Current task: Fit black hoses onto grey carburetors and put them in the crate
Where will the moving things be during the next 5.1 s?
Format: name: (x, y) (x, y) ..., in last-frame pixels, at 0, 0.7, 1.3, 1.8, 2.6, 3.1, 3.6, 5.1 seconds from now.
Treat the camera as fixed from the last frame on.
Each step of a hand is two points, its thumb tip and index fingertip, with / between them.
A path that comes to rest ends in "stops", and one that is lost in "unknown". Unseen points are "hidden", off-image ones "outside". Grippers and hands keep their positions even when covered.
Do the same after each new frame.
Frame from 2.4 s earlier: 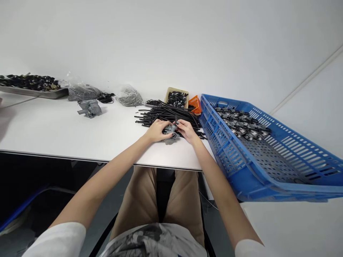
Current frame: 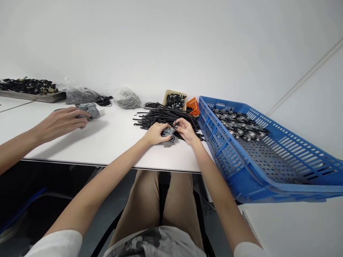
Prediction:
grey carburetor: (168, 136) (168, 136) (168, 136) (167, 132) (164, 125) (326, 144) (237, 134) (231, 136)
short curved black hose with cap: (175, 126) (176, 125) (175, 126) (173, 122) (248, 122) outside hidden hidden
left hand: (171, 136)/(171, 130) (170, 136)/(171, 130) (170, 136)/(171, 130) (169, 132)/(166, 125) (164, 125)/(156, 115) (174, 134)/(175, 129) (173, 135)/(174, 134) (173, 138)/(173, 139)
right hand: (174, 128)/(176, 123) (174, 127)/(176, 123) (174, 127)/(174, 122) (173, 127)/(171, 119) (162, 134)/(168, 118) (283, 155)/outside (234, 142)/(230, 135) (226, 143)/(223, 130)

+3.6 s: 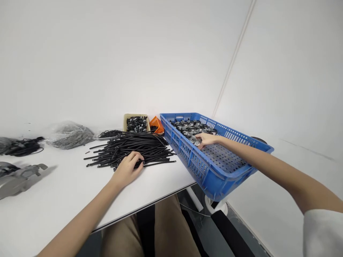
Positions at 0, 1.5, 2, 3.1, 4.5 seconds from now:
short curved black hose with cap: hidden hidden hidden (149, 144) (153, 170)
left hand: (142, 163)/(143, 161) (143, 165)/(144, 166) (144, 167)/(145, 168) (132, 163)/(132, 163) (66, 187)/(72, 170)
right hand: (198, 149)/(194, 143) (192, 152)/(188, 141) (161, 134)/(158, 132) (147, 145)/(150, 143) (150, 174)/(153, 174)

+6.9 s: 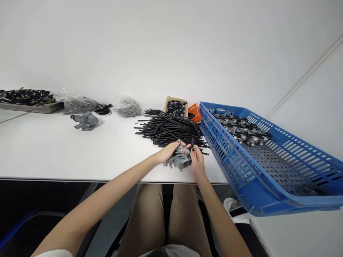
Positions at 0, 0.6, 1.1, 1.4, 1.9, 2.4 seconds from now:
left hand: (182, 138)/(183, 152) (183, 140)/(184, 153) (183, 140)/(184, 153) (183, 140)/(184, 153) (183, 140)/(184, 153) (185, 147)/(186, 153)

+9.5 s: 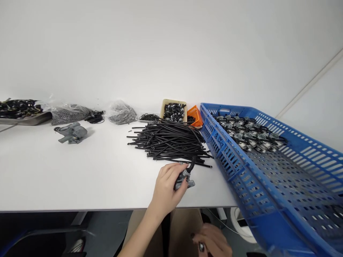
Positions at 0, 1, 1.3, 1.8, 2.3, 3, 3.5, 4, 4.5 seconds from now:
short curved black hose with cap: (192, 164) (195, 165) (195, 167) (198, 164) (197, 164) (197, 164) (197, 165) (200, 166) (199, 167)
left hand: (183, 177)/(188, 166) (187, 193)/(180, 163) (189, 192)/(183, 167) (192, 187)/(187, 167) (191, 187)/(188, 166) (189, 187)/(186, 165) stops

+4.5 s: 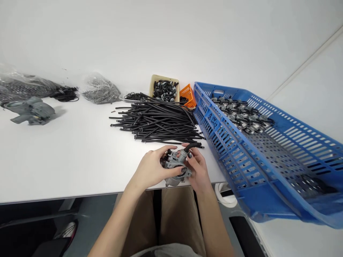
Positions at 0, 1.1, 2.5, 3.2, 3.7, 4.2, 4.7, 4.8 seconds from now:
short curved black hose with cap: (192, 146) (194, 149) (192, 149) (189, 150) (189, 150) (190, 150) (185, 143) (182, 143)
left hand: (178, 167)/(177, 149) (178, 171)/(178, 152) (178, 173)/(178, 153) (178, 174)/(179, 153) (177, 174)/(178, 154) (178, 175)/(178, 156) (177, 171)/(176, 153) (177, 170)/(176, 153)
right hand: (188, 153)/(184, 149) (184, 159)/(180, 152) (191, 156)/(185, 156) (192, 156)/(186, 158) (188, 162)/(180, 155) (188, 162)/(179, 161) (184, 147)/(185, 140) (182, 146)/(182, 140)

